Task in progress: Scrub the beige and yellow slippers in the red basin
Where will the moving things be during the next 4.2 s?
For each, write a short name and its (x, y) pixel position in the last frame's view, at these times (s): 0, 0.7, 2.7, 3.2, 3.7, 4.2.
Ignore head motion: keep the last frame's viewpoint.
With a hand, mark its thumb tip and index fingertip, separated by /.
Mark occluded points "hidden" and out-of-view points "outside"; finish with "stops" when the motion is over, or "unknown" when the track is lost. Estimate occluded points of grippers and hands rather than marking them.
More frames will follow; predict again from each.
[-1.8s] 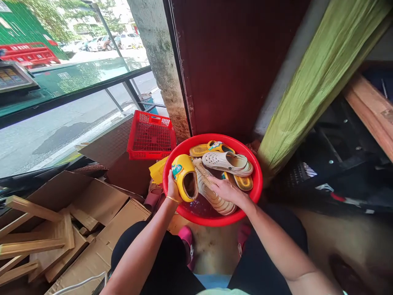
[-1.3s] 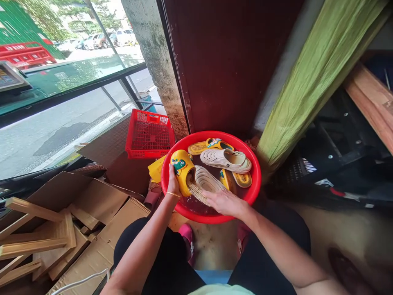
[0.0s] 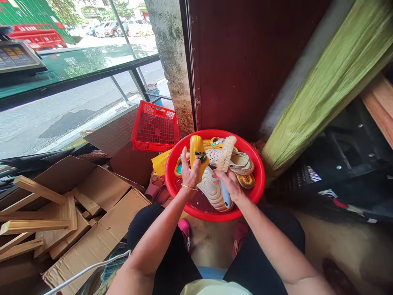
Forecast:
scrub brush with blue handle: (224, 168) (252, 148) hidden (215, 213) (212, 200) (210, 185)
yellow clog with dinosaur decoration: (198, 157) (223, 161) (221, 169) stops
yellow slipper with teal insole: (180, 167) (180, 167) (203, 191) (196, 178) (199, 179) (202, 179)
left hand: (197, 160)/(188, 149) (203, 160)/(205, 159) (201, 198)/(189, 181) (193, 185)/(186, 175) (198, 192)/(193, 178) (201, 195)/(194, 176)
right hand: (216, 172)/(215, 169) (236, 162)/(238, 156) unknown

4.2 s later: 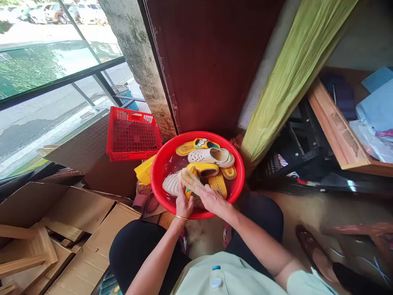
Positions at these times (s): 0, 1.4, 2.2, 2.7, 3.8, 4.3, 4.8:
scrub brush with blue handle: (196, 187) (186, 187) (213, 168) (207, 176) hidden (212, 189) (197, 160)
yellow slipper with teal insole: (189, 182) hidden (190, 181) (193, 181) (186, 178) (182, 170) (179, 166)
right hand: (202, 194)/(195, 185) (199, 194)/(192, 187) (213, 175)/(210, 166) (208, 184)/(204, 176) unknown

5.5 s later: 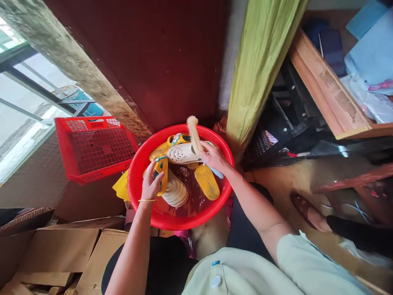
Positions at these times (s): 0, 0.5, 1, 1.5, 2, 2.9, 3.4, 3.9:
scrub brush with blue handle: (199, 147) (204, 145) (202, 143) (203, 147) (171, 170) (163, 174) (161, 186) (172, 201)
yellow slipper with teal insole: (160, 174) (172, 171) (169, 187) stops
yellow clog with dinosaur decoration: (207, 182) (207, 182) (207, 182) (201, 179) (165, 186) (154, 188) (155, 183) (145, 175)
left hand: (163, 174)/(157, 164) (187, 179)/(182, 169) (200, 185)/(190, 173) (198, 190)/(196, 175) (167, 189)/(164, 177) (149, 187)/(154, 183) (148, 185)/(154, 182) (137, 181)/(142, 176)
right hand: (199, 152)/(197, 142) (202, 150)/(200, 140) (202, 149)/(199, 139) (201, 153)/(198, 143) (185, 178)/(175, 171) (176, 184)/(169, 176) (175, 197)/(165, 188) (179, 205)/(171, 205)

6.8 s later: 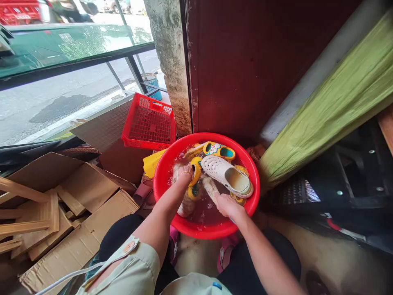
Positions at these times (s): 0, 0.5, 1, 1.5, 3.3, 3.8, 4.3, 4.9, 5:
scrub brush with blue handle: (214, 193) (214, 189) (214, 187) (217, 186) (210, 198) (222, 188) (233, 174) (248, 171) (247, 168)
yellow clog with dinosaur decoration: hidden (192, 169) (188, 172) (184, 155) (186, 166) (182, 154) (187, 158) (205, 173) (205, 173)
right hand: (222, 204)/(215, 193) (220, 202)/(214, 194) (214, 194)/(208, 186) (206, 180)/(204, 170) (198, 193)/(195, 189) (219, 192)/(214, 182) (232, 181)/(230, 168) (245, 175)/(245, 163) (244, 173)/(244, 161)

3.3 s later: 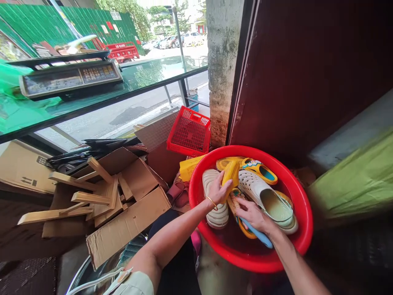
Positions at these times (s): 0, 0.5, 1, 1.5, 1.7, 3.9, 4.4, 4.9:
scrub brush with blue handle: (247, 217) (261, 209) (278, 196) (298, 196) (296, 192) (326, 198) (253, 187) (255, 181)
yellow clog with dinosaur decoration: (230, 177) (231, 165) (229, 169) (250, 188) stops
beige perforated clog: (268, 200) (268, 200) (268, 200) (268, 200) (268, 200) hidden (270, 212) (270, 212)
yellow sandal with blue insole: (284, 199) (284, 199) (284, 199) (284, 199) (284, 199) hidden (247, 181) (237, 180)
left hand: (230, 181)/(226, 171) (229, 178)/(219, 157) (224, 172)/(216, 160) (247, 207)/(251, 199) (265, 230)/(278, 219) unknown
right hand: (234, 208)/(229, 202) (257, 213)/(251, 199) (276, 203)/(272, 188) (294, 200)/(294, 185) (293, 197)/(292, 183) (322, 201)/(318, 185) (266, 202)/(261, 186) (255, 196)/(253, 181)

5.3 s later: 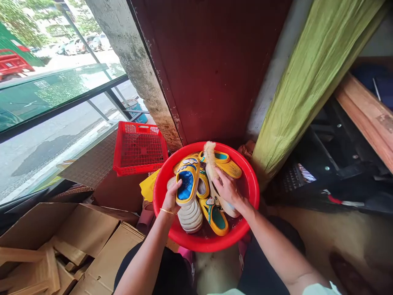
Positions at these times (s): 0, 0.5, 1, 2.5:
scrub brush with blue handle: (213, 170) (210, 203) hidden (222, 184)
yellow sandal with blue insole: (187, 180) (193, 175) hidden (168, 191)
left hand: (183, 181)/(186, 176) (194, 185)/(183, 173) unknown
right hand: (215, 180)/(211, 169) (205, 197)/(199, 193) unknown

